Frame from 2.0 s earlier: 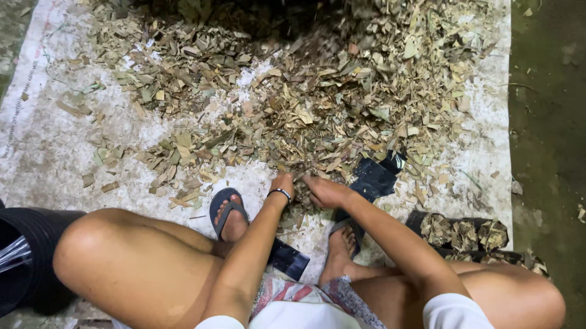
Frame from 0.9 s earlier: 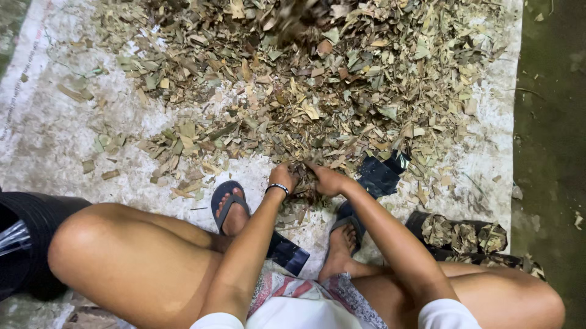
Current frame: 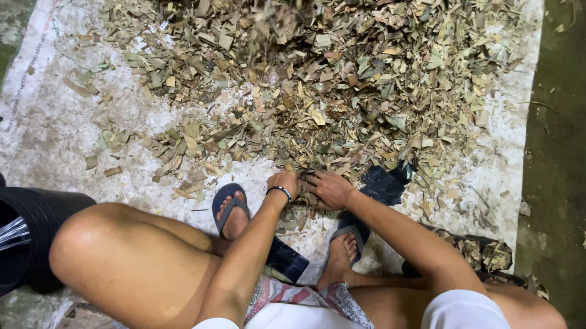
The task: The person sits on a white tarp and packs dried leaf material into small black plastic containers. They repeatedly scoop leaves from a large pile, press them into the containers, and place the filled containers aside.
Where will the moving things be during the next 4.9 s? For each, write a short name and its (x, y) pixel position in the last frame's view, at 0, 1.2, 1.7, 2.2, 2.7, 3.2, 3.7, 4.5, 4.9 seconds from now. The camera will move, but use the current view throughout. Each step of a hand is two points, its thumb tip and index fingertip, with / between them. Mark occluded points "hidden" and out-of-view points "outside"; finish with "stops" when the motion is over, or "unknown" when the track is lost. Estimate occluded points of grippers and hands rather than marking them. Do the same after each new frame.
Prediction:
left hand: (300, 180)/(294, 182) (298, 175)/(300, 167) (301, 182)/(296, 180) (301, 185)/(293, 186) (288, 168)/(288, 167) (296, 174)/(292, 172) (293, 173)/(289, 165) (298, 170)/(300, 165) (298, 171)/(301, 169)
right hand: (321, 204)/(305, 185) (325, 189)/(308, 174) (317, 191)/(306, 175) (321, 190)/(303, 180) (320, 189)/(304, 175) (318, 189)/(301, 175) (310, 184)/(297, 175) (310, 205)/(303, 175) (304, 205)/(303, 180)

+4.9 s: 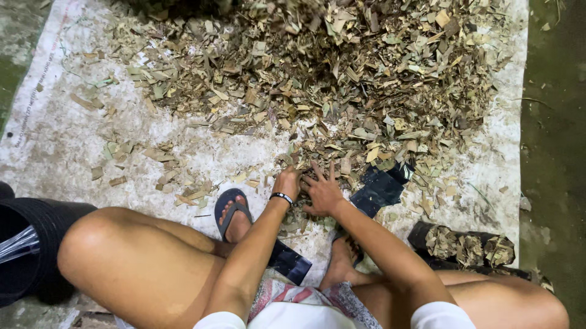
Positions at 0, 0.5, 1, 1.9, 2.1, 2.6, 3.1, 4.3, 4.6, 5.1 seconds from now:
small black plastic planting bag: (304, 186) (310, 187) (317, 181) (319, 177) (314, 177) (310, 181) stops
left hand: (297, 175)/(299, 173) (300, 178)/(300, 163) (307, 178)/(300, 165) (314, 177)/(315, 172) (310, 175)/(307, 160) (306, 167)/(306, 162) (307, 168)/(309, 164) (303, 175)/(300, 165) (301, 173)/(302, 169) (300, 168)/(300, 163)
right hand: (304, 208)/(302, 183) (327, 193)/(334, 176) (329, 165)/(330, 157) (325, 169)/(324, 160) (323, 178)/(320, 166) (309, 206)/(311, 176) (307, 206)/(311, 176) (314, 193)/(309, 174) (305, 200)/(306, 176) (309, 195)/(313, 174)

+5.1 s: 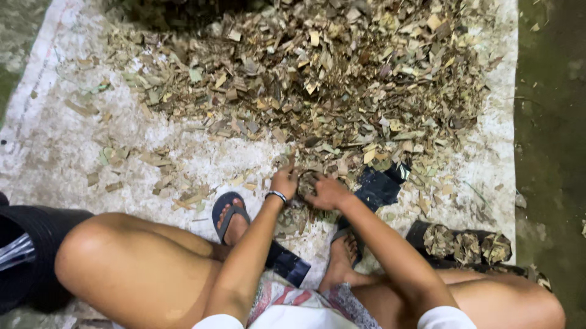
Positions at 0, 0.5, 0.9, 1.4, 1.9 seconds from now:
right hand: (306, 198)/(310, 177) (318, 198)/(304, 183) (314, 211)/(300, 189) (306, 211)/(303, 185) (312, 195)/(311, 170)

